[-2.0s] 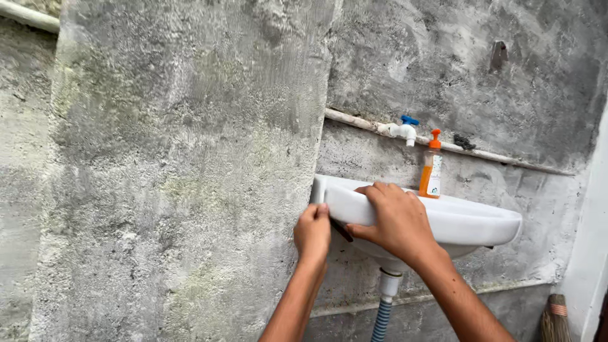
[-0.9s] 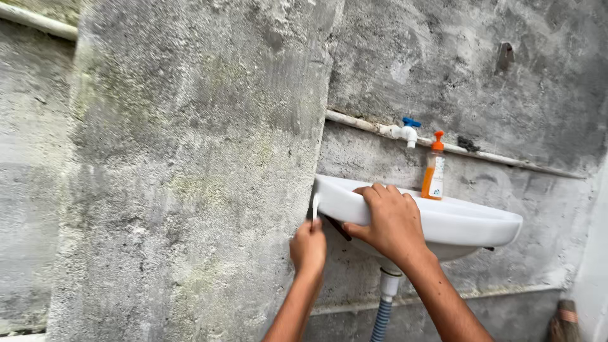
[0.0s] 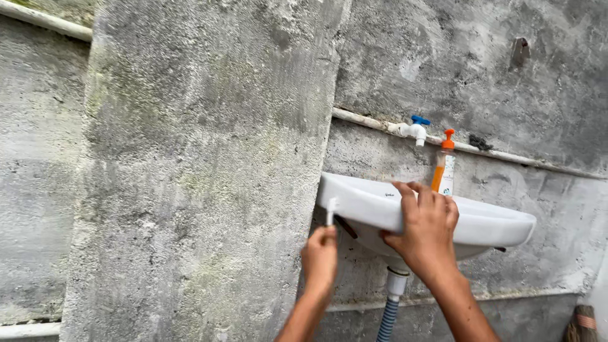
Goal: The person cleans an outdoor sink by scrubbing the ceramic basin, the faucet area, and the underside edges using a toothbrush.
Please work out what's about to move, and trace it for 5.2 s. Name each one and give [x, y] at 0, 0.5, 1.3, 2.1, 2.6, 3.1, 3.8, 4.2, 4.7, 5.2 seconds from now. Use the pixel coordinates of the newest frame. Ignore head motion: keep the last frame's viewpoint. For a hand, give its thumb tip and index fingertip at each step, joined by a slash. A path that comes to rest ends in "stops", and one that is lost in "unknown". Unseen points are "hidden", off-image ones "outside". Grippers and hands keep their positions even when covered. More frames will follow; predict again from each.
white and pink toothbrush: [330, 221] [339, 216] [332, 221] [375, 234] [355, 218] [356, 209] [346, 215] [360, 240] [351, 237] [339, 219]
left hand: [330, 231]/[340, 238] [341, 222]/[341, 236] [336, 224]/[337, 239] [372, 243]/[370, 258] [354, 227]/[355, 230] [357, 218]/[356, 228] [345, 221]/[340, 230] [350, 237]/[349, 246] [330, 238]/[332, 230] [327, 211]/[326, 203]
right hand: [383, 239]/[398, 182] [386, 238]/[396, 191] [384, 236]/[390, 192] [384, 236]/[394, 191] [402, 239]/[408, 191] [407, 250]/[422, 191] [410, 253]/[421, 196] stops

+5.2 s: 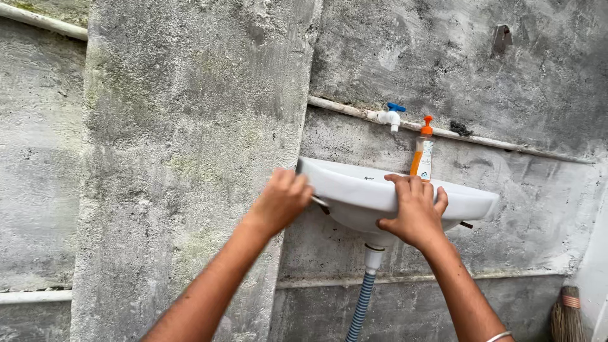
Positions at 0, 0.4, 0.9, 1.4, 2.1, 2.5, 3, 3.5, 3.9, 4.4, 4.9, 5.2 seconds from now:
white and pink toothbrush: [314, 199] [295, 195] [317, 221] [328, 211] [327, 206] [327, 206] [319, 210] [338, 214] [347, 218] [345, 214] [379, 225] [372, 202]
left hand: [304, 193]/[303, 186] [286, 188]/[281, 192] [320, 224]/[326, 221] [342, 181]/[342, 163] [329, 179]/[342, 172] [301, 177]/[336, 169] [303, 180]/[337, 172] [307, 177]/[335, 171] [308, 177]/[334, 170] [319, 183]/[333, 171] [308, 179]/[333, 170] [306, 180]/[334, 168]
right hand: [379, 229]/[389, 178] [380, 230]/[390, 178] [328, 233]/[325, 222] [327, 212]/[329, 218] [331, 205]/[332, 209] [332, 206]/[332, 209] [325, 207]/[322, 206] [348, 212]/[345, 211] [357, 215]/[358, 215] [355, 210]/[355, 213] [395, 222]/[390, 222] [372, 227]/[381, 197]

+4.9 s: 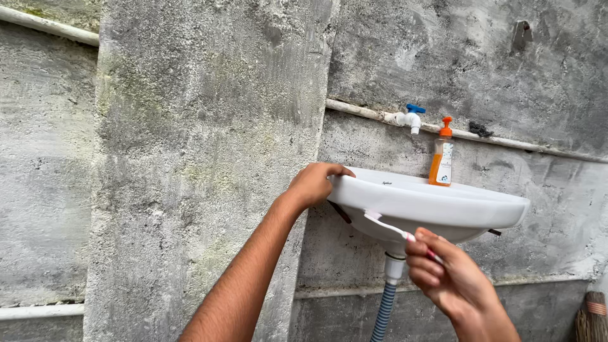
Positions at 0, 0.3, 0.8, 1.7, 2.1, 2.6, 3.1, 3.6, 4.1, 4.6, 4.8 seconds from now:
white and pink toothbrush: [405, 235] [397, 211] [378, 221] [373, 215] [378, 217] [414, 238] [432, 235] [402, 246] [466, 244] [477, 216] [452, 185]
left hand: [325, 186]/[351, 177] [324, 187]/[353, 174] [332, 192]/[352, 177] [349, 213]/[348, 177] [347, 212]/[347, 176] [347, 213]/[346, 178] [348, 212]/[344, 179] [346, 215]/[346, 178] [377, 219]/[401, 184] [387, 216]/[396, 181] [394, 187]/[388, 174]
right hand: [421, 231]/[416, 232] [397, 237]/[406, 205] [381, 237]/[390, 205] [374, 222]/[377, 222] [374, 219]/[378, 223] [413, 244]/[405, 247] [434, 244]/[423, 245] [405, 255]/[403, 258] [464, 254]/[451, 254] [478, 220]/[477, 224] [454, 190]/[458, 191]

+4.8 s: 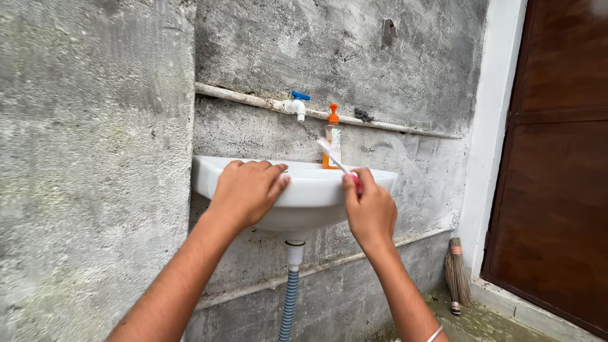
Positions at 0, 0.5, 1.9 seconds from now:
white and pink toothbrush: [346, 171] [318, 140] [326, 74]
left hand: [289, 182]/[284, 167] [271, 161]/[267, 145] [277, 100]/[268, 85]
right hand: [347, 177]/[352, 176] [320, 141]/[323, 146] [334, 77]/[331, 82]

